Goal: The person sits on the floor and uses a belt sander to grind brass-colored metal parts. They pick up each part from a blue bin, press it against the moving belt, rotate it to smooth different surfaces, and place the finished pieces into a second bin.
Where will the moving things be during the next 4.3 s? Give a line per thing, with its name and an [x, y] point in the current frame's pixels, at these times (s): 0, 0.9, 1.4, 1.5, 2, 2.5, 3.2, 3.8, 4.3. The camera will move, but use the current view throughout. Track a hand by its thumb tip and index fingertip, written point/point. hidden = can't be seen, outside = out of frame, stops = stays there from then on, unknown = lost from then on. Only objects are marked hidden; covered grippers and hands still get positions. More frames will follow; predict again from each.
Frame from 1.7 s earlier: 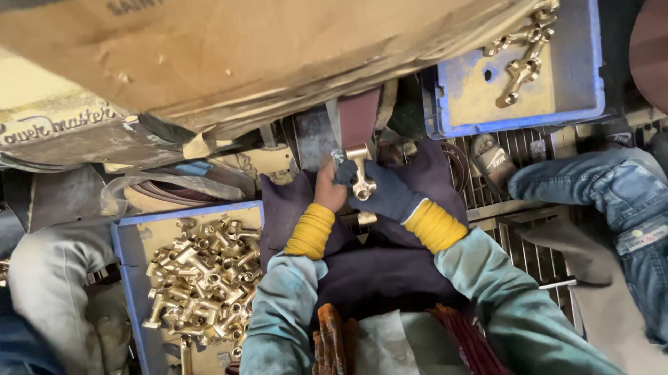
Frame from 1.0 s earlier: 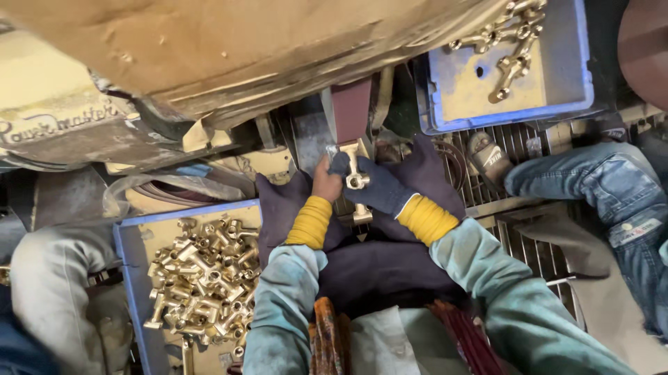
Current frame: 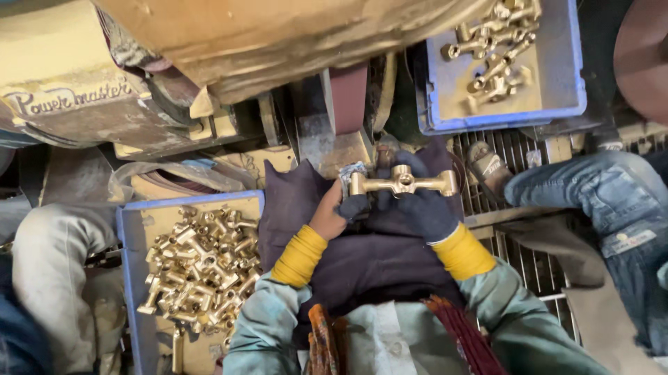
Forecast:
brass faucet body: [403, 182] [379, 107] [383, 122] [382, 123] [405, 176] [406, 160] [381, 100] [386, 120] [392, 159]
small blue-gray pad: [351, 174] [343, 137] [342, 132] [340, 133] [347, 170] [353, 161] [346, 132] [343, 129] [368, 171]
left hand: [359, 199]/[357, 170] [356, 139]/[358, 138] [352, 132]/[355, 137] [353, 134]/[354, 142] [356, 198]/[354, 167] [366, 184]/[359, 157] [359, 133]/[363, 133] [354, 132]/[354, 136] [363, 198]/[359, 172]
right hand: [399, 193]/[396, 187] [376, 99]/[372, 105] [386, 111]/[370, 117] [380, 115]/[366, 122] [397, 191]/[403, 151] [418, 156]/[402, 145] [379, 97]/[377, 101] [386, 115]/[375, 117] [413, 131]/[389, 137]

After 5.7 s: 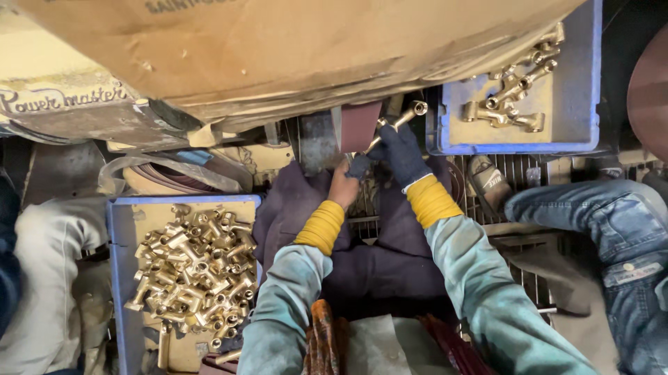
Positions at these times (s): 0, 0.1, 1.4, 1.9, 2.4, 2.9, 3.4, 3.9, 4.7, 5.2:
brass faucet body: [385, 130] [384, 131] [415, 239] [409, 195] [388, 132] [389, 143] [386, 154] [412, 225] hidden hidden
brass faucet body: [502, 119] [502, 119] [502, 119] [502, 119] [502, 119] [502, 119] [502, 119] [502, 119] [521, 105] [491, 196]
small blue-gray pad: [350, 157] [346, 158] [357, 228] [359, 191] [352, 157] [349, 156] [345, 160] [356, 211] [305, 230] [277, 241]
left hand: [361, 164]/[365, 159] [360, 162]/[363, 162] [364, 247]/[365, 232] [369, 212]/[365, 185] [365, 160]/[367, 164] [361, 160]/[363, 161] [357, 165]/[358, 167] [363, 240]/[362, 204] [167, 301]/[185, 285] [279, 245]/[291, 241]
right hand: [384, 125]/[380, 125] [384, 126]/[379, 126] [408, 230]/[414, 200] [395, 215]/[399, 183] [388, 132]/[382, 129] [394, 139]/[386, 137] [368, 170]/[373, 157] [397, 248]/[404, 208] [503, 109]/[515, 90] [520, 170]/[491, 176]

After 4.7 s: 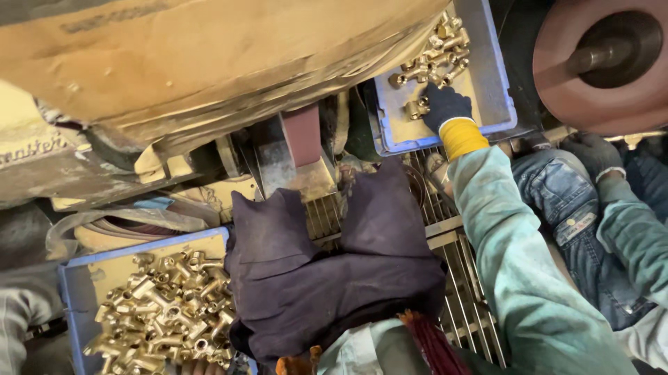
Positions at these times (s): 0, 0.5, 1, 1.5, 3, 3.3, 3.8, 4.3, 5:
brass faucet body: [436, 103] [420, 183] [348, 271] [313, 203] [316, 187] [314, 196] [315, 199] [315, 195] [325, 261]
small blue-gray pad: [260, 252] [235, 269] [320, 237] [288, 177] [298, 181] [292, 174] [292, 183] [290, 170] [305, 229]
left hand: [122, 357]/[142, 336] [237, 273]/[250, 267] [335, 256]/[330, 233] [298, 185]/[301, 182] [303, 186]/[305, 180] [298, 192]/[302, 175] [298, 196]/[298, 181] [300, 187]/[301, 171] [321, 246]/[312, 228]
right hand: [422, 109]/[428, 91] [437, 155]/[415, 164] [353, 297]/[341, 250] [301, 216]/[308, 193] [300, 187]/[295, 188] [300, 207]/[295, 187] [300, 209]/[293, 193] [302, 209]/[302, 188] [328, 280]/[321, 231]

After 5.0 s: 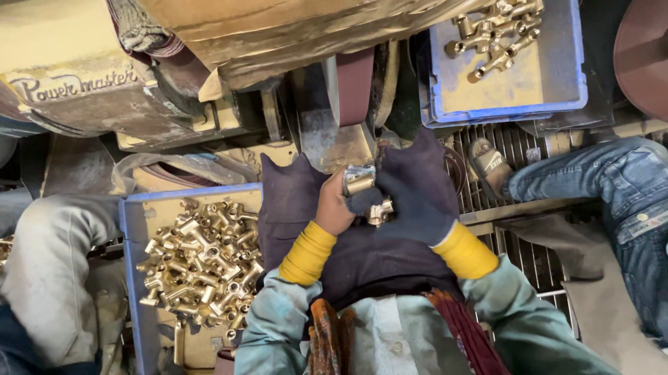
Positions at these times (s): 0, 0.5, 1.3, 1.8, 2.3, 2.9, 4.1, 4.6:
brass faucet body: [376, 206] [358, 167] [360, 159] [367, 156] [359, 163] [389, 183] [359, 163] [359, 168]
small blue-gray pad: [358, 174] [335, 136] [337, 131] [345, 140] [338, 134] [343, 191] [338, 138] [340, 140]
left hand: [372, 193]/[365, 175] [343, 147]/[347, 142] [345, 146]/[347, 134] [349, 156]/[353, 144] [346, 145]/[349, 139] [366, 201]/[352, 183] [342, 155]/[347, 140] [346, 155]/[346, 143]
right hand: [376, 226]/[375, 177] [346, 178]/[350, 152] [347, 167]/[346, 145] [357, 157]/[351, 138] [348, 170]/[349, 144] [376, 204]/[389, 171] [346, 171]/[351, 154] [347, 182]/[356, 157]

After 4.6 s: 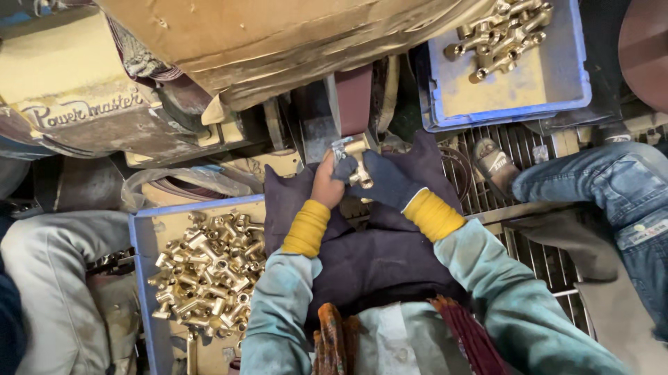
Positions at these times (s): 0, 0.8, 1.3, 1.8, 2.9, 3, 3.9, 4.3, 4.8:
brass faucet body: [362, 175] [365, 158] [362, 170] [361, 154] [374, 222] [370, 206] [359, 159] [356, 176] [363, 169]
small blue-gray pad: [342, 147] [345, 149] [340, 144] [340, 146] [363, 189] [350, 173] [338, 151] [334, 148] [340, 151]
left hand: [349, 163]/[348, 150] [347, 159]/[350, 149] [351, 151]/[348, 142] [346, 157]/[349, 149] [378, 207]/[364, 187] [365, 193]/[357, 172] [344, 160]/[342, 153] [341, 160]/[343, 150] [344, 165]/[349, 151]
right hand: [350, 189]/[359, 163] [351, 157]/[345, 153] [351, 186]/[359, 162] [350, 157]/[346, 158] [366, 238]/[361, 198] [360, 226]/[359, 190] [348, 158]/[346, 149] [345, 187]/[338, 159] [353, 177]/[345, 153]

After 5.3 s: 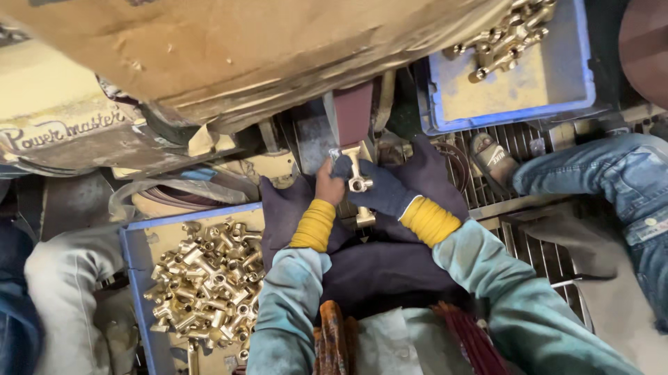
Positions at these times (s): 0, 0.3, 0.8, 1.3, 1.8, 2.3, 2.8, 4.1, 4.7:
brass faucet body: [359, 183] [371, 212] [412, 237] [378, 137] [370, 117] [380, 137] [391, 172] [375, 118] [379, 135]
small blue-gray pad: [334, 155] [336, 175] [355, 220] [336, 155] [341, 151] [337, 152] [341, 169] [343, 151] [337, 153]
left hand: [340, 172]/[344, 157] [344, 191]/[344, 174] [361, 248]/[361, 215] [350, 169]/[349, 151] [353, 150]/[355, 146] [347, 153]/[347, 149] [352, 192]/[346, 164] [355, 157]/[358, 152] [349, 152]/[351, 152]
right hand: [351, 197]/[345, 170] [365, 232]/[361, 201] [401, 245]/[388, 217] [375, 146]/[375, 122] [367, 117]/[365, 118] [372, 142]/[370, 136] [376, 194]/[381, 175] [374, 116]/[370, 118] [381, 131]/[370, 135]

